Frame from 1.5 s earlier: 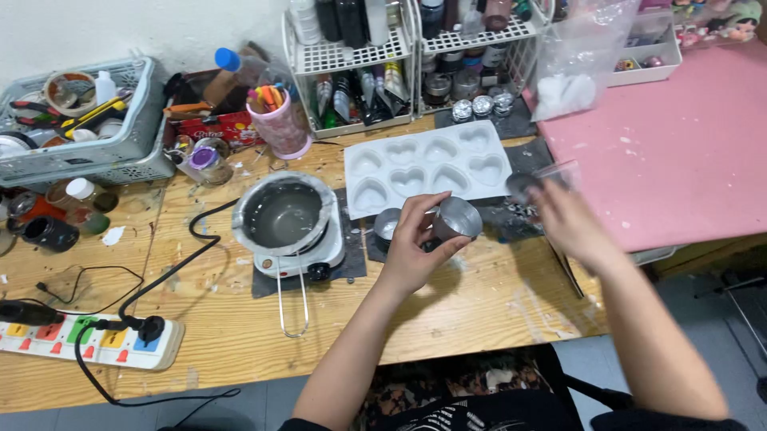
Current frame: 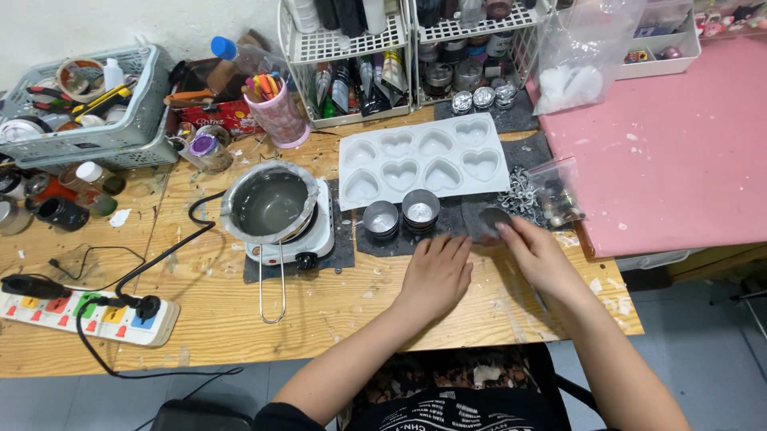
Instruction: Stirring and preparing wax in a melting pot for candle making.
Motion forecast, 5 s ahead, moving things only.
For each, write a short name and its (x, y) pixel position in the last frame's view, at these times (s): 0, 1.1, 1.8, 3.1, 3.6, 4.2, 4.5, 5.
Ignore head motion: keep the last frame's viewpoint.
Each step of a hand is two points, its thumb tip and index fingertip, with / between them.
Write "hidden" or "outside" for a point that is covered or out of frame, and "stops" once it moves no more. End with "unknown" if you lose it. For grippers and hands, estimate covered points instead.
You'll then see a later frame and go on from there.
metal spoon: (511, 243) (465, 251) stops
metal tweezers: hidden (556, 249) (566, 251) (568, 259) (433, 224) (261, 180) stops
metal melting pot with wire handle: (271, 204) (271, 204) (271, 204) (271, 204) (271, 204) (291, 211) stops
left hand: (469, 268)/(466, 240) (466, 302)/(467, 276) (526, 257)/(527, 220) (517, 250)/(505, 211) (300, 341)/(276, 318) (279, 321)/(260, 296) stops
right hand: (502, 231)/(493, 225) (552, 261)/(571, 258) (561, 257)/(568, 243) (567, 268)/(571, 253) (398, 212)/(394, 193) (285, 196)/(279, 183) (288, 195)/(283, 183) (286, 183)/(286, 172)

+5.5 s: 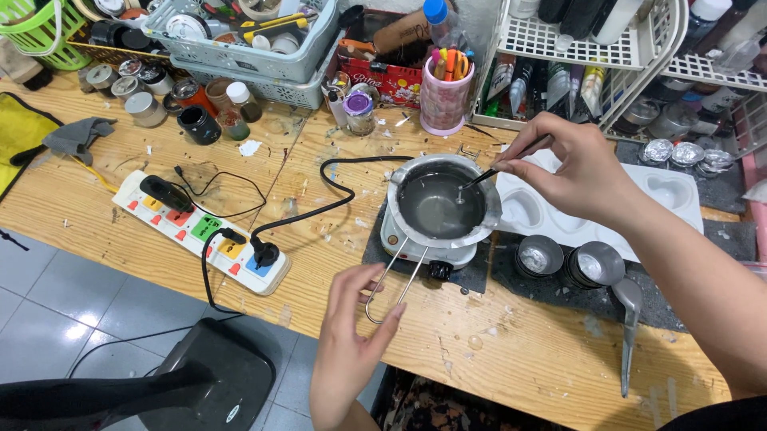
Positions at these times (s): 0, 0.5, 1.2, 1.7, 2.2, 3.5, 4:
metal spoon: (630, 329) (630, 329) (630, 329) (630, 329) (630, 329) (694, 290) (480, 172)
metal tweezers: (506, 163) (523, 167) (640, 167) outside outside (680, 350) (680, 350)
metal melting pot with wire handle: (442, 202) (439, 204) (426, 198) (416, 192) (417, 192) (435, 195) (437, 195)
small wick tab: (460, 196) (472, 197) (552, 187) hidden hidden hidden hidden
left hand: (402, 307)/(382, 266) (382, 303)/(374, 272) (377, 299)/(368, 267) (372, 293)/(362, 262) (378, 293)/(366, 262) (405, 302)/(393, 263) (423, 313)/(405, 267)
right hand: (506, 167)/(512, 157) (524, 175)/(530, 162) (637, 171)/(662, 162) outside outside (728, 322)/(712, 294) (496, 160)/(488, 159)

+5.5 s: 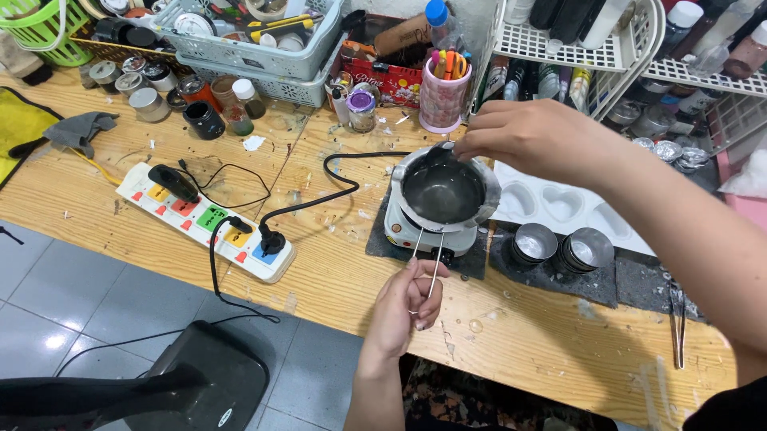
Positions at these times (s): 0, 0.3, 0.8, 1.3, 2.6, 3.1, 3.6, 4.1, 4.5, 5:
metal spoon: (451, 148) (471, 160) (490, 186) (471, 164) (460, 168) (482, 176) (469, 210) (466, 176) (483, 159) (439, 153)
left hand: (410, 259)/(446, 276) (408, 258)/(439, 276) (422, 260)/(455, 277) (433, 266)/(466, 279) (399, 262)/(443, 274) (408, 268)/(439, 283) (420, 269)/(450, 280) (402, 262)/(432, 259) (352, 228)/(359, 224) (352, 181)/(344, 200)
right hand: (484, 156)/(463, 149) (496, 168)/(486, 159) (505, 172)/(505, 172) (470, 123)/(483, 127) (491, 172)/(465, 168) (507, 186)/(498, 173) (481, 200)/(482, 202) (469, 169)/(470, 161) (496, 156)/(494, 148) (440, 138)/(442, 131)

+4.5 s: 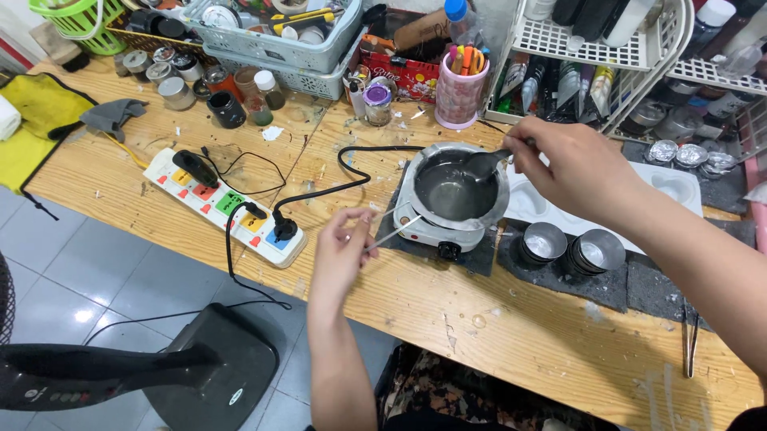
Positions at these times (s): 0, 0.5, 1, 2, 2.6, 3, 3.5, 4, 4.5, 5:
metal spoon: (501, 154) (458, 146) (432, 181) (449, 150) (426, 191) (439, 197) (471, 170) (484, 197) (485, 174) (489, 156)
left hand: (368, 217)/(375, 214) (371, 172)/(362, 190) (372, 164)/(361, 182) (373, 170)/(362, 188) (373, 169)/(360, 186) (373, 169)/(361, 187) (373, 174)/(362, 194) (370, 212)/(369, 236) (421, 249)/(455, 272) (472, 245)/(504, 269)
right hand: (514, 151)/(512, 143) (458, 131)/(461, 125) (441, 176)/(432, 171) (455, 139)/(457, 132) (465, 189)/(442, 191) (482, 215)/(456, 213) (504, 184)/(482, 183) (492, 189)/(496, 176) (497, 167)/(496, 157) (513, 171)/(508, 160)

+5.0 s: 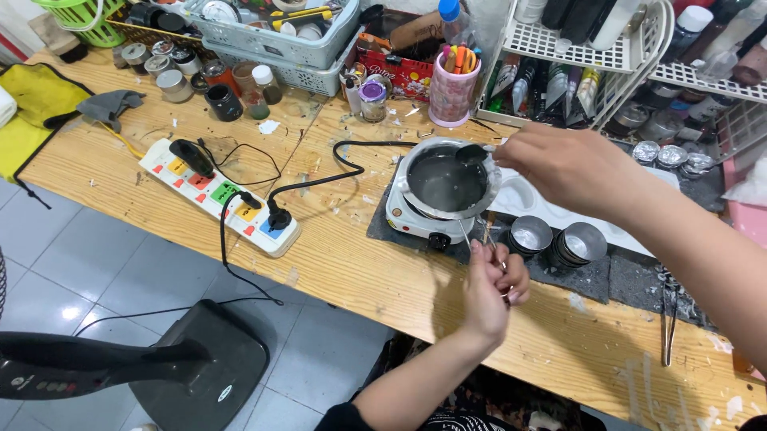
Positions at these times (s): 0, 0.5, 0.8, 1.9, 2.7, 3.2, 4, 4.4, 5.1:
metal spoon: (487, 152) (486, 157) (483, 157) (476, 174) (478, 170) (467, 164) (494, 167) (471, 135) (479, 151)
left hand: (469, 240)/(499, 263) (491, 234)/(521, 252) (492, 233)/(520, 251) (492, 231)/(517, 249) (484, 234)/(510, 253) (461, 239)/(484, 264) (445, 239)/(465, 262) (419, 232)/(454, 250) (408, 228)/(433, 248)
right hand: (510, 167)/(506, 156) (504, 182)/(502, 170) (504, 182)/(501, 169) (483, 185)/(494, 173) (487, 165)/(493, 159) (486, 163)/(479, 158) (504, 151)/(506, 153) (476, 104)/(488, 108) (439, 182)/(434, 177)

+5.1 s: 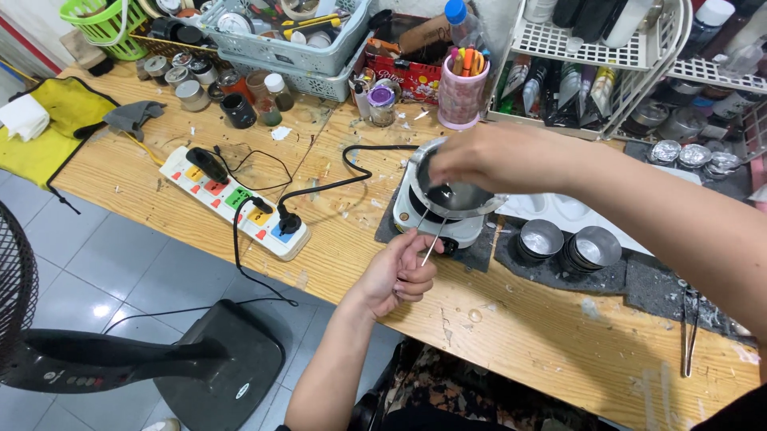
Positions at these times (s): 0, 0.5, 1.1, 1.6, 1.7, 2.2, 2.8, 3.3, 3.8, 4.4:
metal spoon: (483, 154) (489, 167) (478, 170) (506, 156) (507, 155) (484, 147) (429, 157) (442, 175) (455, 194) (445, 145)
left hand: (414, 230)/(439, 251) (396, 220)/(396, 228) (388, 217)/(369, 181) (357, 173)/(360, 151) (352, 154)/(358, 148) (385, 136)/(367, 149) (397, 127)/(379, 135) (400, 123)/(381, 135) (402, 125)/(383, 137) (404, 123)/(388, 131)
right hand: (443, 184)/(438, 180) (496, 172)/(494, 160) (484, 154)/(489, 152) (522, 129)/(521, 132) (521, 130)/(520, 133) (490, 123)/(499, 126) (429, 149)/(428, 141) (436, 172)/(418, 170) (480, 199)/(465, 196) (435, 121)/(445, 120)

